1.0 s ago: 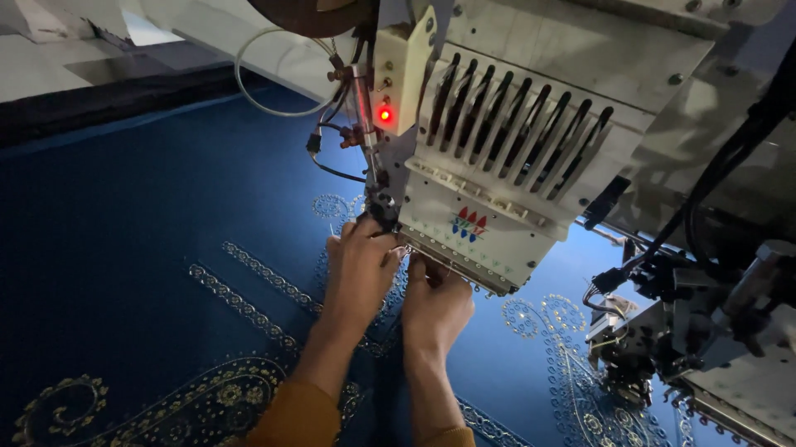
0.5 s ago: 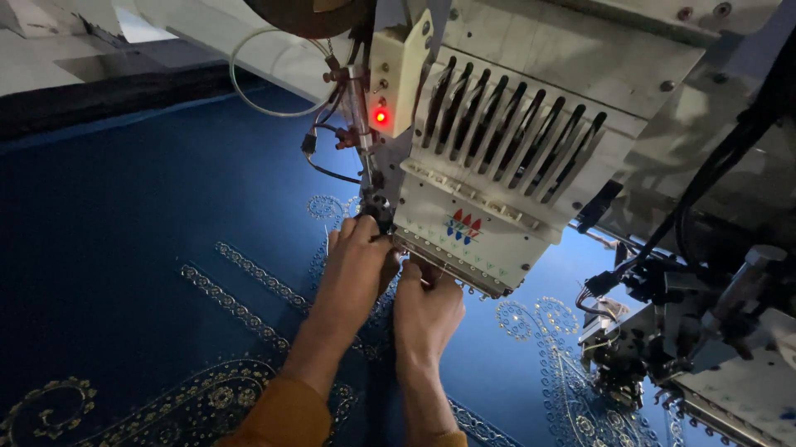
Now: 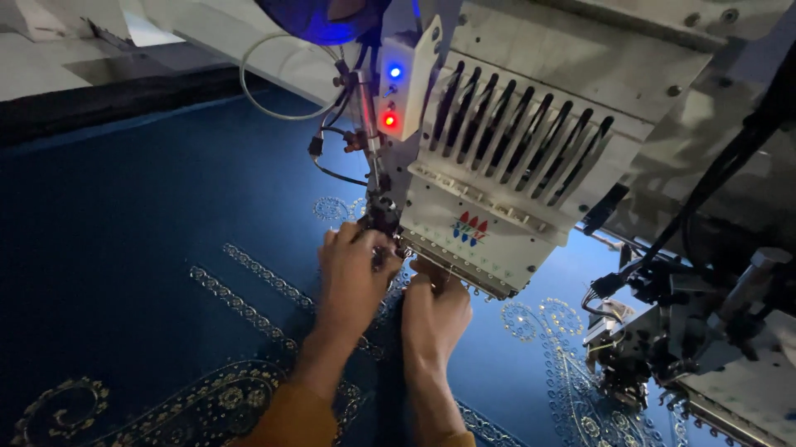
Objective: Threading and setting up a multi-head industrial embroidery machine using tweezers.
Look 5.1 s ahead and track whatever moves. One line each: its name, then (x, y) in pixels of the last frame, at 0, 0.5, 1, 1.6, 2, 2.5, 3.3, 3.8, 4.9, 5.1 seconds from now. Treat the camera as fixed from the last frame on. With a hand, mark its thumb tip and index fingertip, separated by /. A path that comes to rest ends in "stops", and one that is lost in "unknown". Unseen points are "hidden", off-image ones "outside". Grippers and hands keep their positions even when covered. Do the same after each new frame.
thin light embroidery thread: (400, 257) (335, 254) (305, 261) (331, 257) (334, 259) (323, 257) hidden hidden hidden hidden
left hand: (397, 260)/(391, 248) (307, 257)/(306, 261) (195, 258)/(188, 275) (273, 250)/(259, 259) (264, 254)/(252, 269) (248, 272)/(254, 261) (279, 270)/(281, 268) (304, 268)/(309, 262) unknown
right hand: (425, 282)/(414, 262) (412, 290)/(414, 258) (395, 297)/(407, 263) (406, 288)/(399, 266) (408, 286)/(406, 267) (394, 290)/(414, 265) (410, 235)/(408, 223) (395, 247)/(393, 229) unknown

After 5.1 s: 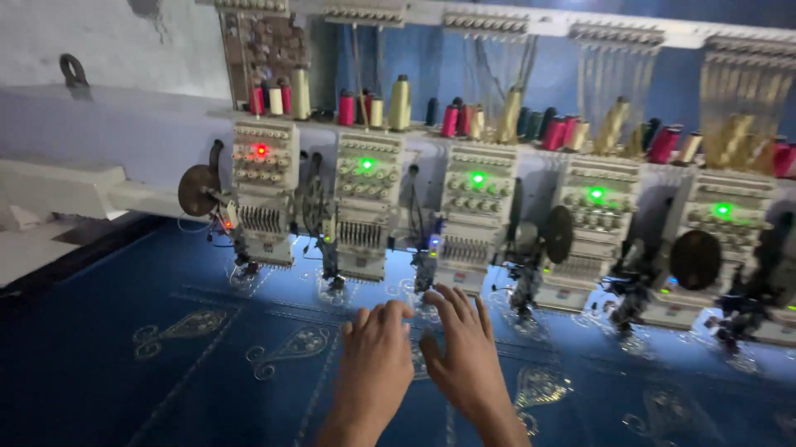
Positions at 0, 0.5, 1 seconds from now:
left hand: (403, 330)/(410, 320) outside unknown
right hand: (427, 334)/(422, 298) outside unknown

